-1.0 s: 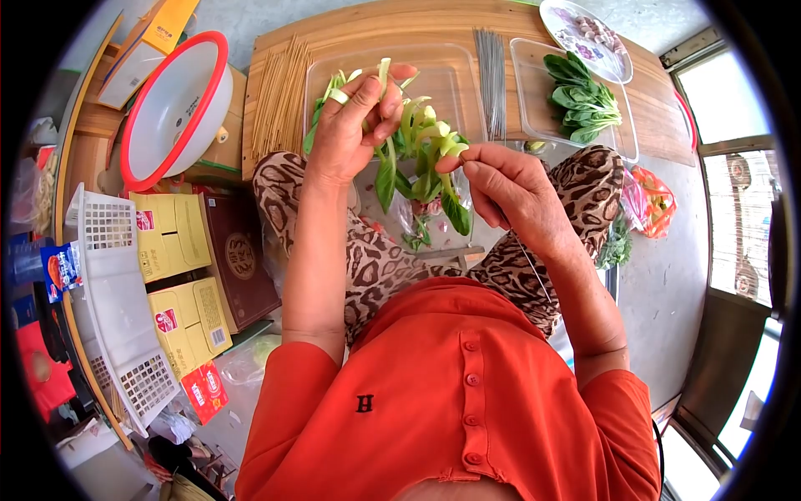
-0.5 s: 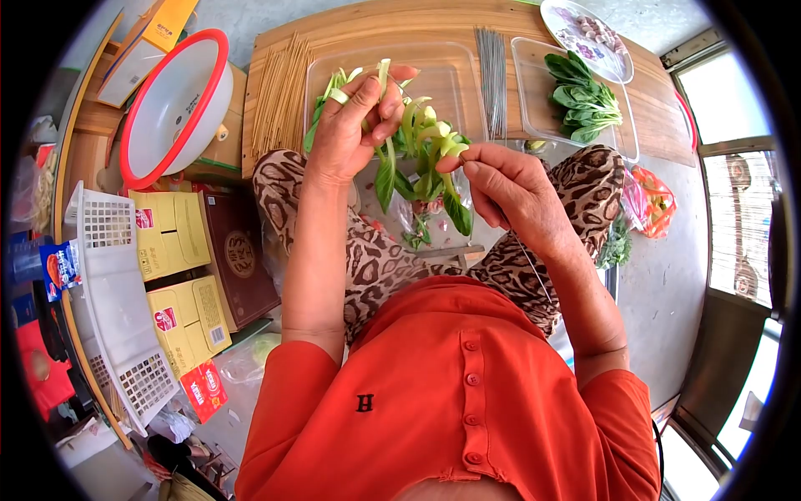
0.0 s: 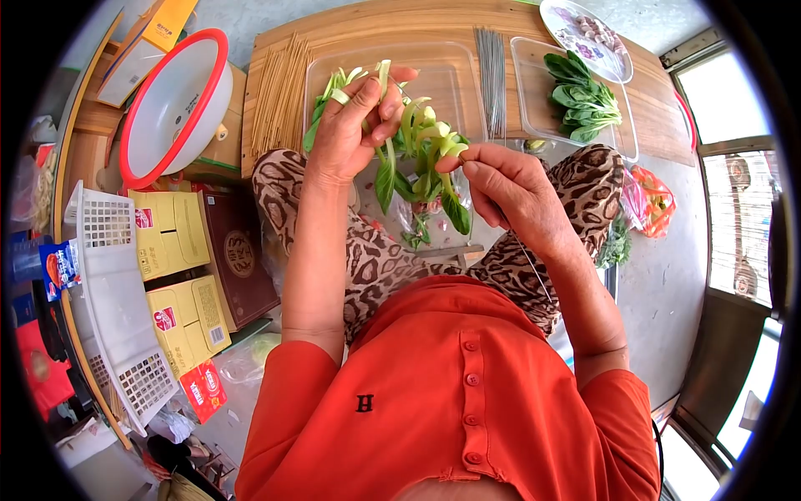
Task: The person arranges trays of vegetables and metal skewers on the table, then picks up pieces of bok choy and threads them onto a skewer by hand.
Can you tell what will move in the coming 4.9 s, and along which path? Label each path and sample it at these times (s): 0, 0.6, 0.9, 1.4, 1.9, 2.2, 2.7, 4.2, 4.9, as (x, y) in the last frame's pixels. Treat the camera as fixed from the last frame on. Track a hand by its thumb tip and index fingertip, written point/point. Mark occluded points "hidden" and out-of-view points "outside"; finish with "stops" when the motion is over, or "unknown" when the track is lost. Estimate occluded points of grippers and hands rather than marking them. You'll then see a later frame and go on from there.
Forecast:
metal skewer with bok choy: (438, 150) (442, 153) (465, 135) (465, 142) (447, 154) (450, 155) (448, 156) (446, 148) (446, 150)
bok choy leaf: (386, 157) (372, 174) (358, 172) (392, 164) (406, 169) (407, 170) (406, 171) (395, 159) (391, 179)
left hand: (373, 75)/(410, 76) (388, 92)/(423, 103) (403, 91)/(418, 90) (391, 98)/(403, 88) (419, 101)/(437, 101) (420, 100)/(437, 100) (418, 96)/(437, 103) (425, 109)/(446, 108) (430, 120)/(447, 114)
right hand: (470, 166)/(444, 174) (480, 170)/(455, 181) (484, 148)/(459, 157) (498, 153)/(474, 159) (482, 168)/(460, 175) (481, 167)/(456, 176) (479, 168)/(454, 177) (472, 163)/(449, 173) (492, 153)/(469, 170)

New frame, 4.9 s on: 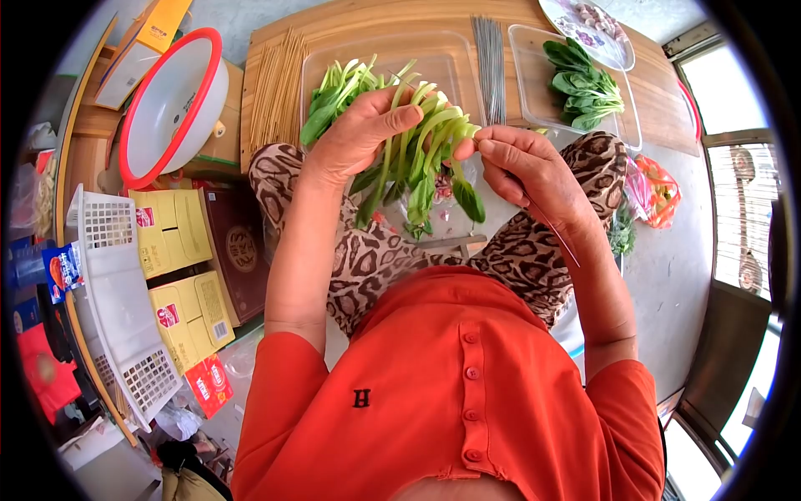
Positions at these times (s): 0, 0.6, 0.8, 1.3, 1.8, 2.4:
metal skewer with bok choy: (438, 138) (446, 139) (449, 143) (455, 151) (508, 129) (507, 118)
bok choy leaf: (383, 169) (400, 166) (401, 168) (416, 178) hidden hidden
left hand: (420, 108)/(439, 102) (430, 98)/(459, 102) (435, 106)/(463, 110) (455, 128)/(476, 132) (362, 53)/(365, 52) (398, 94)/(391, 74)
right hand: (485, 140)/(462, 158) (495, 153)/(478, 166) (497, 157)/(482, 171) (488, 151)/(476, 171) (528, 136)/(514, 149) (524, 129)/(511, 141)

